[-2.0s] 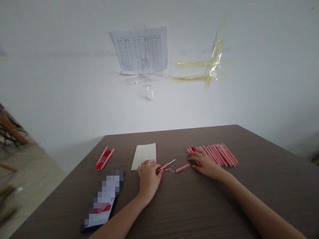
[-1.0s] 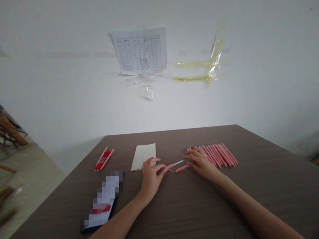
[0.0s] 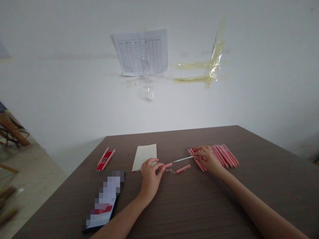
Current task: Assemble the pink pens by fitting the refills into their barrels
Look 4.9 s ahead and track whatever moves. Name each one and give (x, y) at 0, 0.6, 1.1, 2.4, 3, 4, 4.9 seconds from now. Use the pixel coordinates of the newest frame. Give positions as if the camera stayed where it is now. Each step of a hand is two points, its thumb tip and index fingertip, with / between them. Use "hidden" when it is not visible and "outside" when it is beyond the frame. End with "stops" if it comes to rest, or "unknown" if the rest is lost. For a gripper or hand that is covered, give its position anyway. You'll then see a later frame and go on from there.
pink pen front barrel: (166, 166) (164, 164) (165, 165) (173, 169) (174, 168) (169, 163) (167, 166)
left hand: (163, 167)/(164, 165) (161, 167)/(161, 165) (161, 167)/(162, 165) (170, 172)/(169, 170) (168, 168)/(170, 167) (164, 165)/(165, 165) (162, 168)/(162, 169)
right hand: (194, 156)/(192, 156) (193, 157)/(191, 157) (190, 161)/(189, 161) (180, 169)/(178, 169) (179, 170)/(178, 170) (184, 164)/(182, 165) (184, 163)/(183, 165)

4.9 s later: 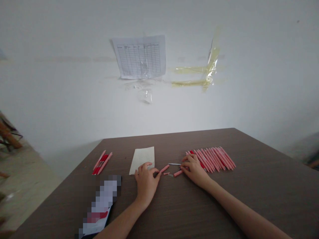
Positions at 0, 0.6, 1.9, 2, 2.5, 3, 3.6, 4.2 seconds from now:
left hand: (159, 172)/(159, 173) (159, 172)/(158, 167) (161, 176)/(164, 167) (162, 176)/(166, 169) (162, 174)/(164, 174) (160, 171)/(161, 171) (161, 171)/(161, 172) (164, 173)/(166, 173)
right hand: (182, 167)/(180, 169) (182, 166)/(180, 165) (188, 174)/(184, 162) (187, 173)/(183, 162) (184, 169)/(181, 164) (174, 177)/(171, 174) (174, 172)/(172, 172) (177, 170)/(176, 172)

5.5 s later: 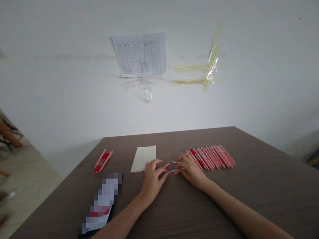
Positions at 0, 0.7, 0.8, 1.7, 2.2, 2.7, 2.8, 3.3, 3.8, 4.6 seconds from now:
right hand: (177, 169)/(177, 170) (175, 173)/(175, 173) (176, 173)/(175, 173) (175, 174)/(174, 174) (185, 169)/(182, 167) (187, 168)/(184, 168) (187, 168)/(185, 169) (186, 168)/(185, 169) (184, 170)/(182, 170) (182, 171)/(180, 170)

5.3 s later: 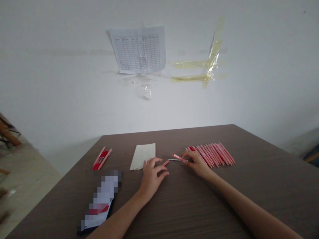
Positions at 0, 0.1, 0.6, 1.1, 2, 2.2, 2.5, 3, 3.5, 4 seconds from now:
pink pen rear barrel with clip: (180, 158) (181, 158) (179, 164) (178, 169) stops
right hand: (182, 160)/(182, 160) (182, 160)/(182, 160) (183, 164)/(183, 164) (183, 168)/(183, 168) (182, 164)/(181, 166) (183, 165)/(182, 166) (184, 162)/(183, 165) (181, 164)/(181, 167) (176, 171)/(176, 172) (176, 172)/(175, 173)

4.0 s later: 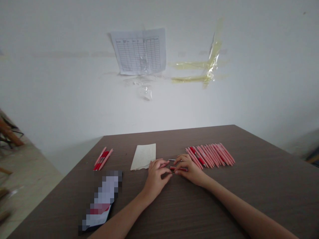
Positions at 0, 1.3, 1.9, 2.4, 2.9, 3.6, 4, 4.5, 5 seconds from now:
white pen refill: (172, 160) (181, 157) (178, 163) (177, 164) (175, 166) (175, 168) (176, 165) (179, 161) (179, 161)
small metal pen spring: (172, 173) (168, 168) (166, 166) (166, 165) (166, 168) (168, 168) (168, 167) hidden hidden
left hand: (170, 174)/(172, 174) (164, 168)/(166, 168) (161, 166)/(163, 166) (161, 166)/(163, 166) (162, 167)/(164, 168) (164, 169)/(165, 170) (165, 171)/(164, 164) (162, 168)/(161, 165) (162, 167)/(161, 168)
right hand: (175, 172)/(175, 173) (190, 156)/(188, 158) (188, 160)/(187, 162) (188, 161)/(186, 162) (185, 163)/(184, 164) (182, 166)/(182, 168) (184, 163)/(183, 165) (187, 159)/(186, 161) (187, 159)/(186, 161)

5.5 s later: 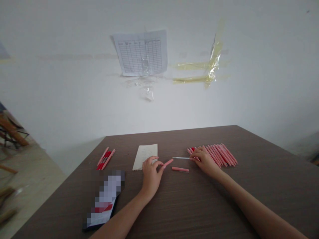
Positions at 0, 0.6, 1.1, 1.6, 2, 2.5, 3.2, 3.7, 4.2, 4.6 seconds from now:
white pen refill: (182, 158) (182, 160) (181, 161) (180, 163) (181, 166) (180, 166) (180, 165) (176, 159) stops
pink pen rear barrel with clip: (180, 169) (180, 169) (180, 169) (180, 169) (180, 169) (180, 169) (180, 169) (180, 169) (182, 168) (186, 163)
right hand: (190, 157)/(190, 160) (190, 160)/(189, 161) (189, 160)/(188, 161) (188, 162)/(186, 162) (184, 165)/(183, 166) (183, 164)/(182, 166) (183, 165)/(182, 163) (186, 169)/(186, 165) (186, 169)/(186, 169) (190, 162)/(191, 163)

